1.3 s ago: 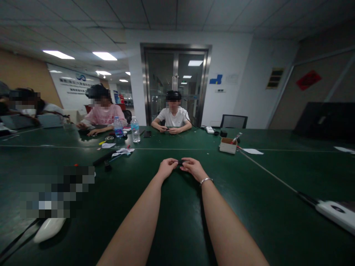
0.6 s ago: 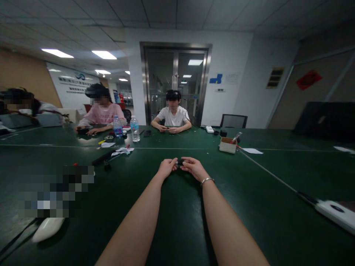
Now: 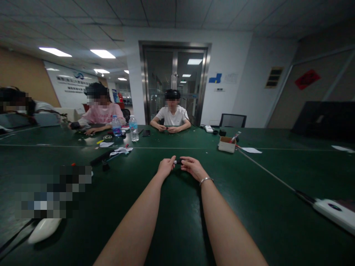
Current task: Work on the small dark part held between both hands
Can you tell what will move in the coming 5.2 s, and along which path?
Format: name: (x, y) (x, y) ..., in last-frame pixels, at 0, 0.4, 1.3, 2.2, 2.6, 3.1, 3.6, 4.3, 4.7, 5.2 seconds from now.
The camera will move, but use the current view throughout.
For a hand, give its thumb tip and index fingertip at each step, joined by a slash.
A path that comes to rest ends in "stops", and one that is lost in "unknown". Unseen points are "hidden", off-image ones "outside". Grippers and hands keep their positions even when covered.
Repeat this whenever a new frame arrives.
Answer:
left hand: (176, 156)/(174, 167) (175, 155)/(175, 166) (177, 158)/(176, 163) (178, 159)/(177, 159) stops

